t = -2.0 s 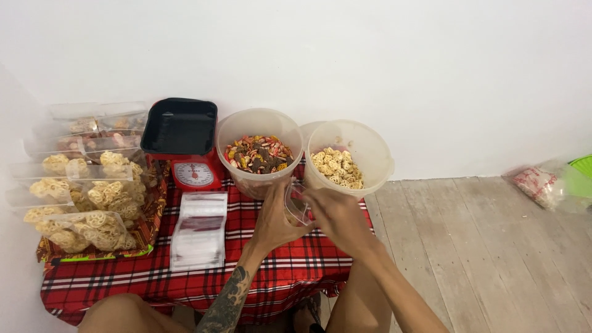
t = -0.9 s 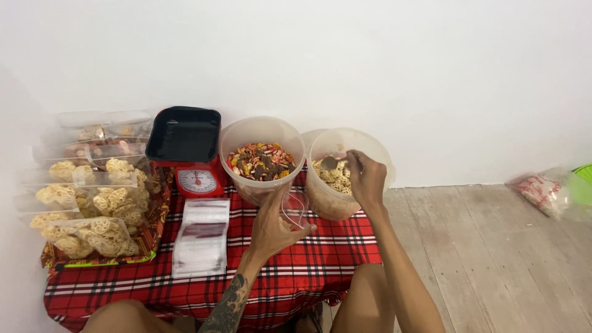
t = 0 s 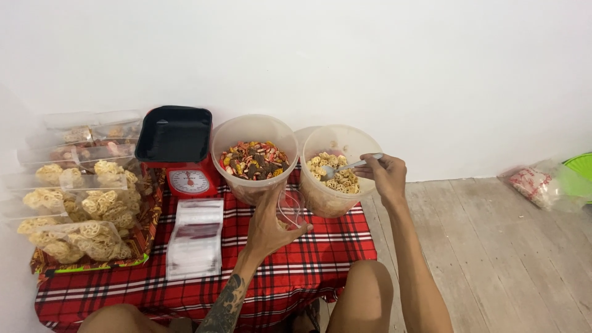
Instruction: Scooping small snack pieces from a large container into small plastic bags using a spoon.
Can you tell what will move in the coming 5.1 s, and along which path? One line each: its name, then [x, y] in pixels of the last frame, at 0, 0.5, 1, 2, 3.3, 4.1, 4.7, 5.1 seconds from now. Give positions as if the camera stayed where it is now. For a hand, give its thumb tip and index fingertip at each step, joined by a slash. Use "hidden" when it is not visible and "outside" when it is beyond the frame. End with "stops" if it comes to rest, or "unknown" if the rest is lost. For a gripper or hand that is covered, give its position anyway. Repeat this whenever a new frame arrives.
metal spoon: [352, 166] [364, 163] [309, 195] [291, 204] hidden [344, 166] [348, 168] [362, 164]
right hand: [368, 158]/[363, 159] [385, 155]/[379, 155] [316, 189]/[311, 187] [300, 209]/[295, 207] [289, 216]/[283, 213] [350, 159]/[347, 160] [362, 158]/[357, 159] [381, 156]/[376, 157]

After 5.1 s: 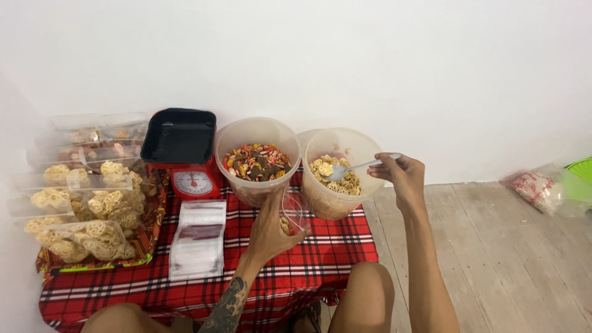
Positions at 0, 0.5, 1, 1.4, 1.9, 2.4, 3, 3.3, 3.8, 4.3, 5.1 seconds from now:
metal spoon: [364, 166] [311, 198] [350, 163] [340, 177] [353, 171] [341, 172] [341, 174] [342, 174] [353, 170] [362, 169] [309, 203]
right hand: [383, 157]/[378, 158] [319, 192]/[315, 192] [368, 158]/[361, 158] [344, 170]/[340, 173] [374, 163]/[369, 164] [353, 163]/[348, 164] [349, 165]/[345, 168] [350, 165]/[345, 167] [373, 161]/[367, 162] [383, 160]/[377, 161] [312, 202]/[307, 202]

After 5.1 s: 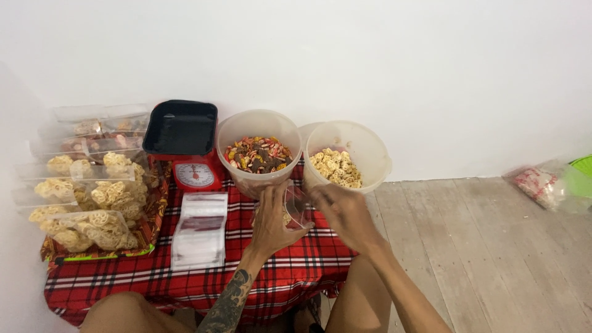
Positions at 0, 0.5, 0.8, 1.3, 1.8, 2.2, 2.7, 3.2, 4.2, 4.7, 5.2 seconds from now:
metal spoon: [312, 198] [355, 166] [345, 174] [351, 167] [342, 159] [352, 161] [356, 165] [336, 177] [347, 172] [353, 170] [366, 165]
right hand: [315, 198]/[309, 197] [362, 158]/[359, 157] [348, 166]/[344, 168] [367, 158]/[362, 159] [351, 156]/[348, 154] [358, 155]/[353, 156] [374, 157]/[368, 158] [351, 166]/[347, 166] [353, 164]/[349, 164] [364, 161]/[359, 163] [385, 158]/[379, 157]

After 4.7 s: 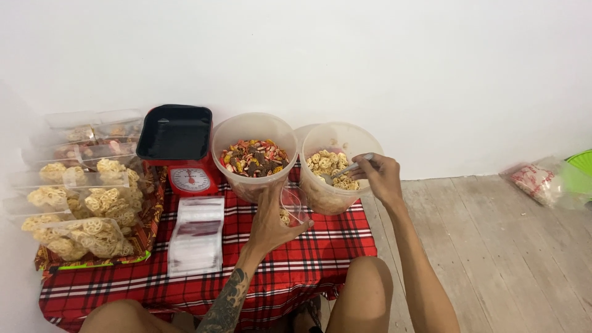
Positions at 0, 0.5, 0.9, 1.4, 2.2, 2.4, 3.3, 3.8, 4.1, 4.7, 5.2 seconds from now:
metal spoon: [348, 168] [361, 163] [329, 177] [303, 197] [342, 155] [345, 157] [350, 159] [356, 156] [335, 171] [305, 189] [356, 148]
right hand: [359, 159]/[353, 161] [379, 155]/[374, 155] [345, 163]/[341, 165] [307, 194]/[301, 189] [360, 147]/[353, 147] [353, 151]/[349, 150] [360, 152]/[356, 153] [373, 148]/[369, 148] [353, 156]/[349, 157] [310, 187]/[306, 183] [370, 142]/[363, 143]

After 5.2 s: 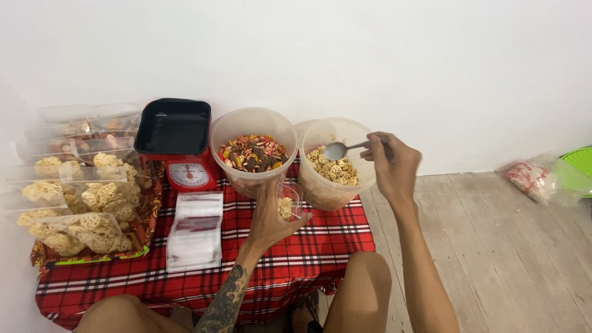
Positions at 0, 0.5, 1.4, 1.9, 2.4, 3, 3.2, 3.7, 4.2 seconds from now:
metal spoon: [356, 145] [347, 166] [360, 158] [308, 181] [306, 188] [332, 160] [354, 151] [344, 164] [351, 163]
right hand: [371, 139]/[364, 140] [356, 157]/[351, 158] [378, 149]/[374, 150] [319, 174]/[317, 172] [312, 189]/[305, 179] [352, 155]/[346, 153] [363, 144]/[359, 143] [351, 154]/[346, 156] [367, 154]/[362, 155]

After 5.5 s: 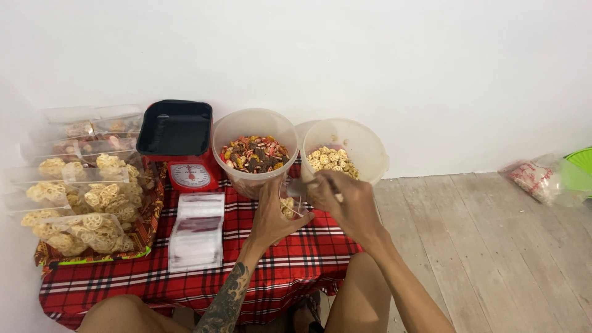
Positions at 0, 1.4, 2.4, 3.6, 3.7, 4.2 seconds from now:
metal spoon: [310, 183] [344, 168] [345, 161] [346, 162] [329, 171] [308, 185]
right hand: [319, 180]/[314, 176] [351, 157]/[349, 158] [359, 152]/[354, 153] [366, 150]/[361, 150] [346, 159]/[341, 159] [316, 181]/[312, 179]

